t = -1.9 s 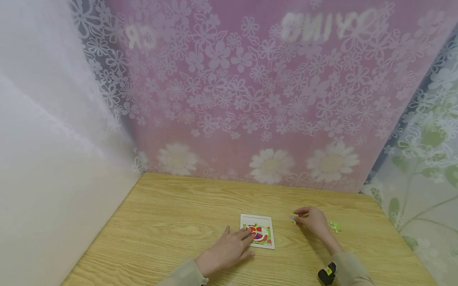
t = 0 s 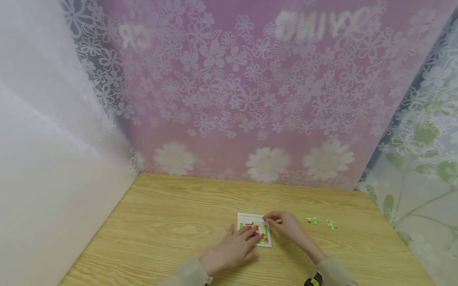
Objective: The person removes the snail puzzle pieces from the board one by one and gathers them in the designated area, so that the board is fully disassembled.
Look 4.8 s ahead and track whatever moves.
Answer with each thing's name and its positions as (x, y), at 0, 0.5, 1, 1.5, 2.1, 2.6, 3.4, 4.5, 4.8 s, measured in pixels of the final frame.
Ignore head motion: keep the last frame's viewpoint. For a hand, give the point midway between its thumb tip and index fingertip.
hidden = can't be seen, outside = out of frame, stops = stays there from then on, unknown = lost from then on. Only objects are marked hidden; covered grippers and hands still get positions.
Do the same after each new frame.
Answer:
white and green puzzle piece with red tab: (264, 228) (264, 228) (262, 228) (262, 228) (262, 228) (263, 227) (279, 222) (325, 230) (333, 237)
wooden toothpick: (270, 221) (267, 223) hidden hidden (268, 223) (270, 222) (289, 218) (337, 228) (346, 234)
right hand: (269, 218) (268, 222) (267, 225) (267, 226) (268, 227) (268, 226) (285, 218) (330, 225) (337, 231)

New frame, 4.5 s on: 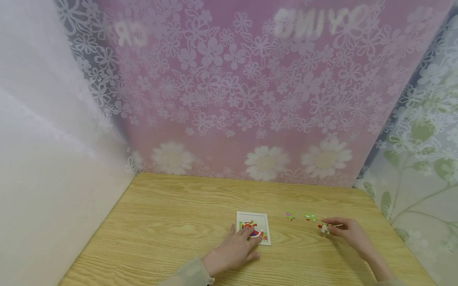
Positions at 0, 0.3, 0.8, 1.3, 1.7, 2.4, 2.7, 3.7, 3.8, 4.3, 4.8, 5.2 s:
white and green puzzle piece with red tab: (323, 228) (332, 235) (335, 238) stops
wooden toothpick: (336, 226) (344, 232) (348, 234) (344, 232) (340, 226) (309, 216) (297, 216) hidden hidden (256, 220) stops
right hand: (328, 223) (336, 229) (338, 231) (337, 230) (332, 224) (303, 213) (292, 213) (259, 214) (258, 214) (256, 219) stops

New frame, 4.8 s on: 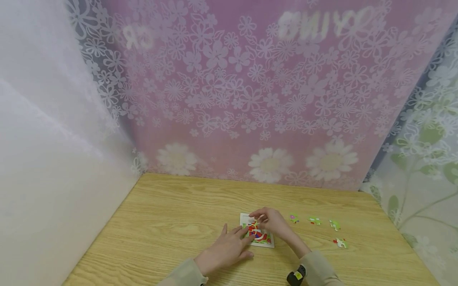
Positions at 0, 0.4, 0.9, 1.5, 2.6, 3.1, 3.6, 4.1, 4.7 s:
red, yellow and purple puzzle piece: (255, 227) (255, 227) (255, 227) (266, 222) (307, 225) (317, 233) (317, 235) stops
wooden toothpick: (258, 219) (261, 219) (262, 221) (274, 217) (316, 222) (328, 230) (325, 230) (320, 224) (305, 217)
right hand: (259, 221) (259, 222) (259, 223) (270, 217) (310, 220) (321, 228) (319, 229) (319, 221) (300, 215)

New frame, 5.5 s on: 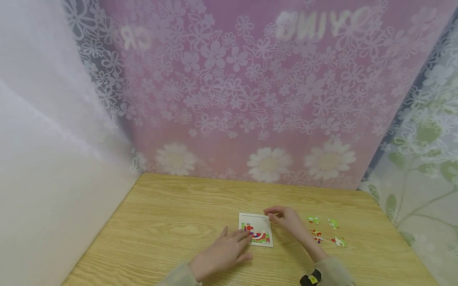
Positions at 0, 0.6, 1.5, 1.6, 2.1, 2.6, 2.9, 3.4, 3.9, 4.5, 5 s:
red puzzle piece with green edge: (248, 227) (248, 227) (247, 227) (247, 227) (248, 227) (247, 227) (250, 222) (259, 218) (275, 219) (293, 224) (295, 229)
wooden toothpick: (274, 215) (265, 217) (254, 220) (254, 219) (256, 218) (257, 217) (259, 217) (267, 215) (284, 216) (304, 221) (305, 225)
right hand: (270, 212) (255, 216) (252, 220) (252, 220) (253, 226) (253, 225) (255, 219) (264, 215) (280, 217) (297, 220) (299, 226)

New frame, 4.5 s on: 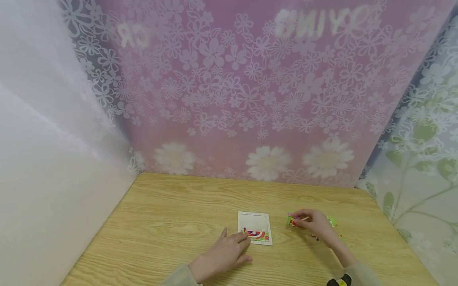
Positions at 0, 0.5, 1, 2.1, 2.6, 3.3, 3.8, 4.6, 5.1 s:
red puzzle piece with green edge: (292, 222) (294, 227) (295, 229) stops
wooden toothpick: (303, 219) (304, 223) hidden (301, 217) (290, 214) (273, 221) (267, 228) (267, 228) hidden
right hand: (296, 218) (298, 224) (298, 226) (295, 215) (284, 212) (271, 220) (267, 225) (266, 227) (267, 231)

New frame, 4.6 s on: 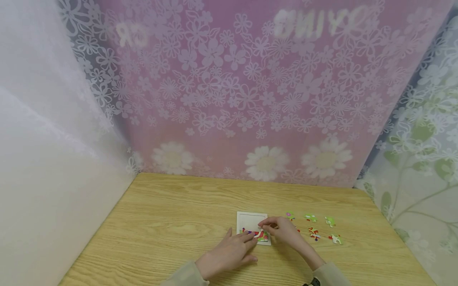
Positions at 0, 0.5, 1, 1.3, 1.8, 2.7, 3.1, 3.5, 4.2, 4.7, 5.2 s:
red, white and green corner puzzle piece: (263, 236) (262, 236) (262, 235) (262, 234) (264, 234) (265, 234) (275, 230) (291, 228) (323, 233) (338, 243) (341, 253)
wooden toothpick: (266, 228) hidden hidden hidden hidden hidden (283, 225) (300, 224) (333, 231) (350, 241) (351, 249)
right hand: (265, 227) (266, 231) (265, 234) (265, 232) (268, 233) (270, 233) (278, 227) (295, 223) (326, 228) (342, 239) (343, 248)

